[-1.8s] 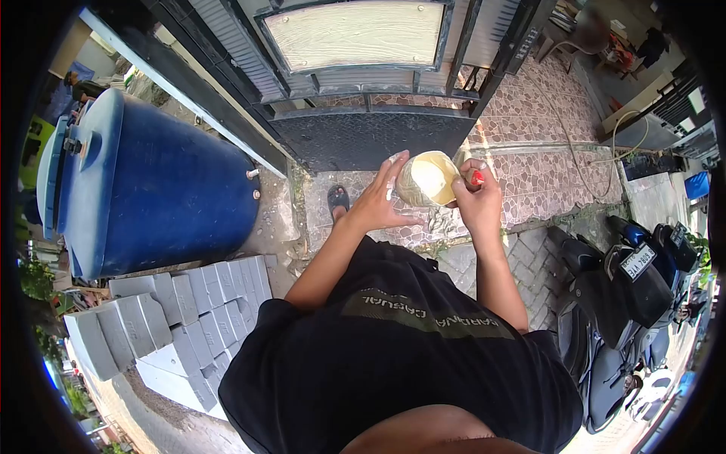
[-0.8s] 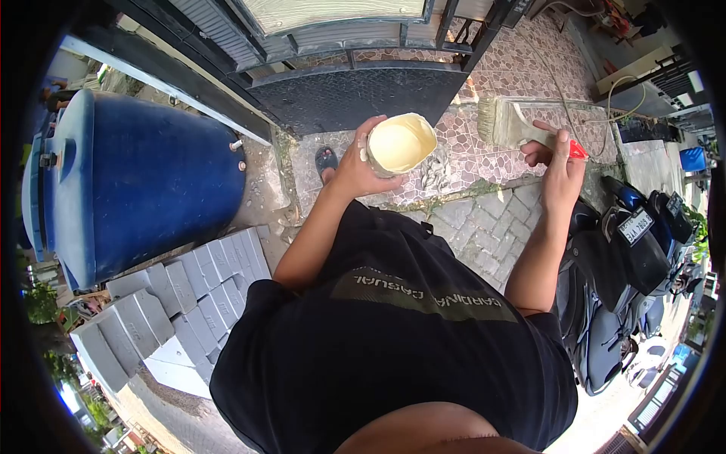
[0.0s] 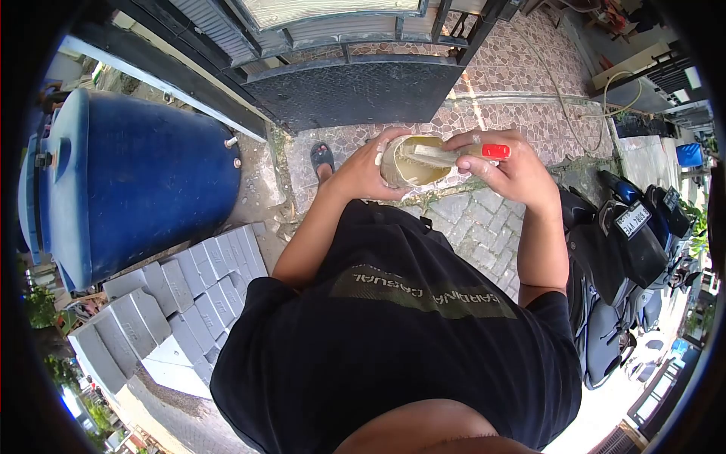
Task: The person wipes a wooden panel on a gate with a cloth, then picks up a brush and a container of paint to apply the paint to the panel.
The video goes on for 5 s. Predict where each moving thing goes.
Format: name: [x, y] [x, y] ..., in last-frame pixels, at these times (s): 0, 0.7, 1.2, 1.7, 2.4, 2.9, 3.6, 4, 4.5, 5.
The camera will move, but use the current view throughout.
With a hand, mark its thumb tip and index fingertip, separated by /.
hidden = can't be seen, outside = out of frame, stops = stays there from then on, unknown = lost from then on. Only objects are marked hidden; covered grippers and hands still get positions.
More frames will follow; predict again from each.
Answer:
cut plastic paint container: [415, 162] [421, 165] [425, 166] [432, 168] [449, 172] [500, 205] [502, 207] [458, 180] [406, 177] [380, 134]
paintbrush with red-tipped handle: [448, 154] [458, 165] [459, 165] [470, 172] [525, 193] [573, 263] [562, 247] [523, 199] [482, 182] [438, 143]
left hand: [403, 193]/[406, 131] [411, 195]/[415, 133] [413, 195]/[419, 133] [420, 199]/[427, 138] [446, 206]/[456, 147] [485, 234]/[517, 189] [488, 238]/[516, 202] [453, 216]/[472, 164] [412, 210]/[402, 145] [381, 171]/[380, 108]
right hand: [458, 163]/[454, 151] [462, 169]/[456, 162] [468, 171]/[460, 164] [474, 175]/[468, 167] [536, 200]/[523, 191] [583, 280]/[575, 265] [578, 271]/[563, 246] [558, 230]/[531, 198] [527, 209]/[494, 178] [472, 173]/[459, 151]

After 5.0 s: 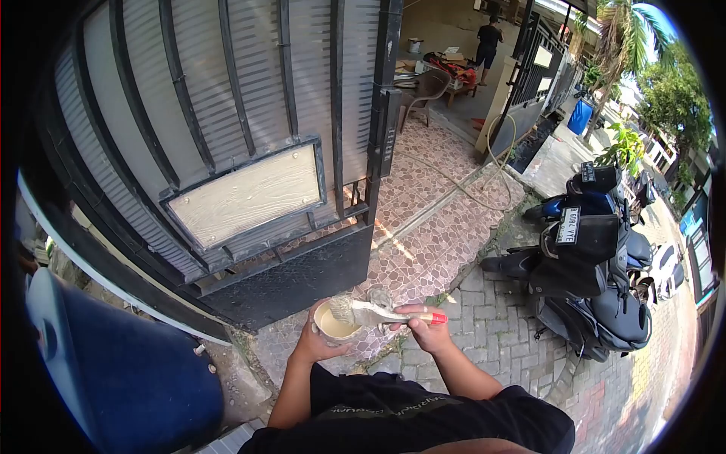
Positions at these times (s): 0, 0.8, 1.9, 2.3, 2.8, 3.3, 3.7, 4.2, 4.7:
cut plastic paint container: [336, 321] [215, 314] [309, 338] [318, 349] [306, 337] [284, 329] [272, 327] [269, 330] [258, 326]
paintbrush with red-tipped handle: [380, 313] [235, 303] [348, 335] [353, 346] [342, 335] [309, 324] [288, 318] [290, 322] [276, 314]
left hand: [350, 348]/[327, 302] [225, 338]/[208, 295] [322, 363]/[296, 317] [331, 373]/[304, 329] [319, 362]/[295, 316] [297, 351]/[271, 308] [284, 350]/[256, 308] [283, 351]/[255, 311] [273, 347]/[244, 307]
right hand: [412, 320]/[397, 310] [254, 310]/[250, 303] [383, 348]/[375, 335] [393, 358]/[380, 345] [378, 347]/[366, 337] [342, 333]/[331, 325] [323, 326]/[311, 319] [316, 329]/[308, 323] [303, 321]/[297, 314]

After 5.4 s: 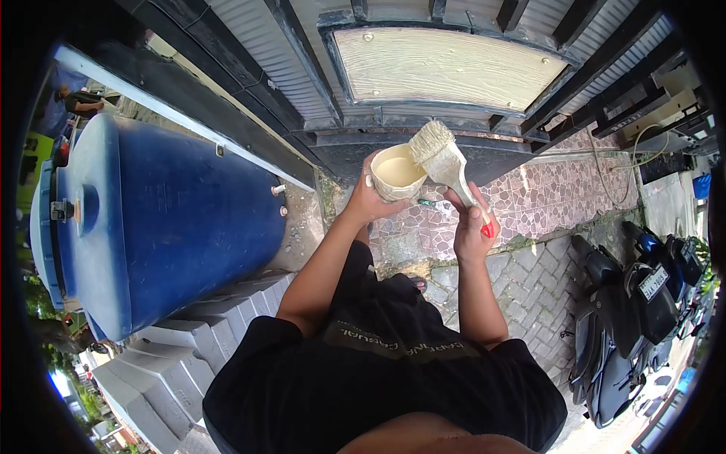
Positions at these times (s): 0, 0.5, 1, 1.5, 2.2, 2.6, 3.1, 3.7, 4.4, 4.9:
cut plastic paint container: [397, 174] [390, 165] [387, 168] [386, 172] [382, 176] [408, 186] [434, 214] [443, 252] [439, 253] [435, 257]
paintbrush with red-tipped handle: [450, 169] [438, 119] [447, 117] [448, 116] [463, 126] [477, 163] [487, 244] [481, 286] [467, 300] [472, 318]
left hand: [407, 203]/[383, 152] [397, 191]/[376, 147] [392, 195]/[373, 149] [391, 202]/[372, 154] [388, 205]/[368, 159] [412, 216]/[393, 164] [435, 244]/[422, 186] [434, 281]/[449, 224] [429, 279]/[433, 223] [426, 289]/[425, 225]
right hand: [475, 207]/[468, 183] [450, 148]/[454, 132] [452, 147]/[459, 130] [455, 145]/[461, 130] [490, 156]/[478, 141] [516, 189]/[498, 170] [502, 277]/[506, 250] [503, 317]/[494, 297] [488, 330]/[480, 312] [493, 347]/[488, 335]

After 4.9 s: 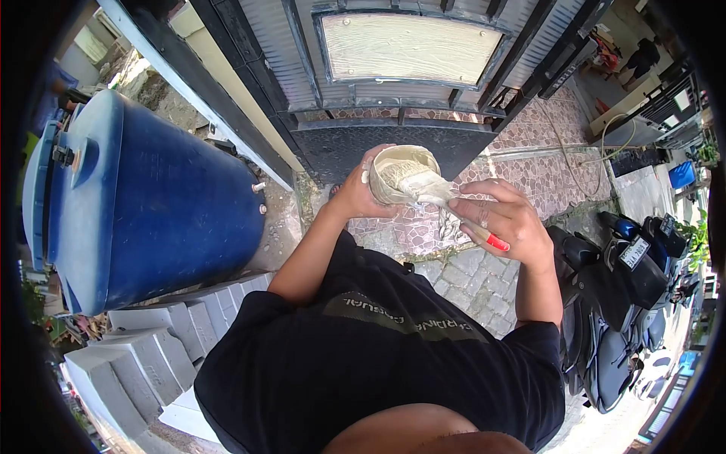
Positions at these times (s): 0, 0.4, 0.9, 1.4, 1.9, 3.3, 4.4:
cut plastic paint container: [402, 175] [397, 167] [367, 159] [333, 156] [340, 145] [345, 142] [346, 142]
paintbrush with red-tipped handle: [437, 192] [464, 169] [446, 135] [393, 79] [393, 78] [469, 94] [490, 98]
left hand: [397, 210]/[390, 146] [395, 203]/[381, 143] [373, 190]/[354, 140] [340, 181]/[322, 141] [346, 168]/[333, 128] [350, 167]/[339, 123] [352, 171]/[346, 125]
right hand: [466, 228]/[455, 204] [491, 202]/[481, 180] [483, 165]/[461, 147] [405, 96]/[406, 85] [403, 99]/[404, 85] [461, 113]/[470, 105] [486, 116]/[494, 109]

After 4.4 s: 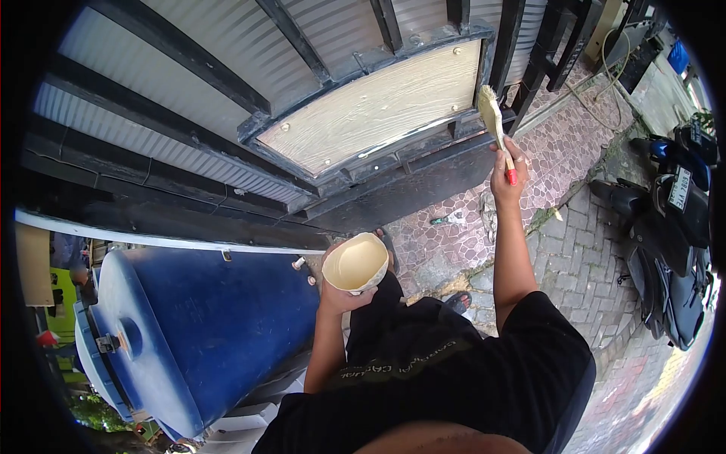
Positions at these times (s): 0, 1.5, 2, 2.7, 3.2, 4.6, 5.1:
cut plastic paint container: [356, 263] [371, 258] [368, 258] [370, 257] [366, 261] [367, 272] [347, 280]
paintbrush with red-tipped handle: [496, 126] [450, 138] [480, 111] [466, 112] [476, 104] [393, 135] [411, 126]
left hand: [375, 289]/[348, 245] [387, 288]/[360, 237] [386, 288]/[360, 238] [386, 287]/[360, 236] [382, 288]/[354, 239] [383, 299]/[352, 251] [364, 307]/[334, 263]
right hand: [498, 152]/[505, 139] [457, 162]/[464, 150] [469, 135]/[483, 124] [460, 134]/[474, 123] [464, 121]/[477, 114] [409, 157]/[412, 144] [405, 153]/[415, 141]

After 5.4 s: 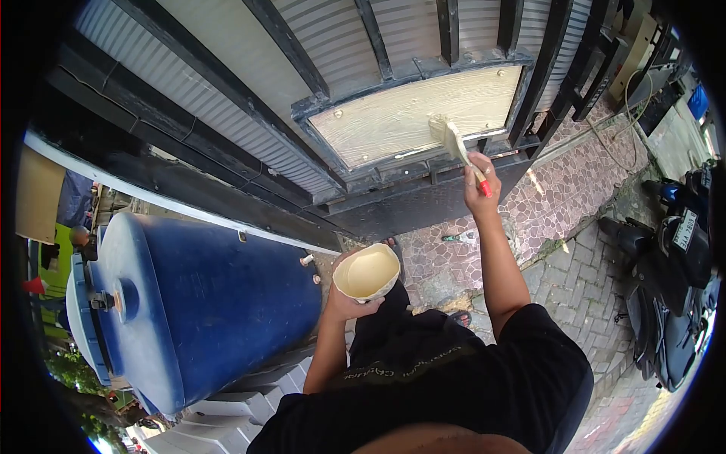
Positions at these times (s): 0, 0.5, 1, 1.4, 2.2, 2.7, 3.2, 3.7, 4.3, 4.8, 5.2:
cut plastic paint container: [366, 272] [374, 271] [366, 275] [363, 281] [371, 276] [370, 279] [359, 282] [359, 280] [361, 283] [352, 286] [345, 291]
paintbrush with red-tipped handle: [457, 148] [412, 159] [457, 139] [384, 148] [431, 122] [379, 140] [330, 155] [341, 148] [366, 154] [377, 153] [380, 161]
left hand: [382, 301]/[358, 251] [388, 300]/[367, 249] [381, 302]/[358, 254] [378, 307]/[354, 259] [386, 302]/[360, 255] [384, 307]/[355, 258] [376, 306]/[346, 262] [376, 308]/[343, 263] [376, 308]/[344, 263] [365, 312]/[335, 268] [362, 316]/[332, 273]
right hand: [466, 167]/[471, 158] [423, 183]/[428, 172] [451, 159]/[461, 151] [392, 172]/[397, 159] [440, 139]/[444, 130] [370, 163]/[375, 148] [337, 177]/[340, 164] [348, 163]/[348, 151] [373, 170]/[373, 161] [392, 169]/[391, 159] [374, 185]/[379, 175]

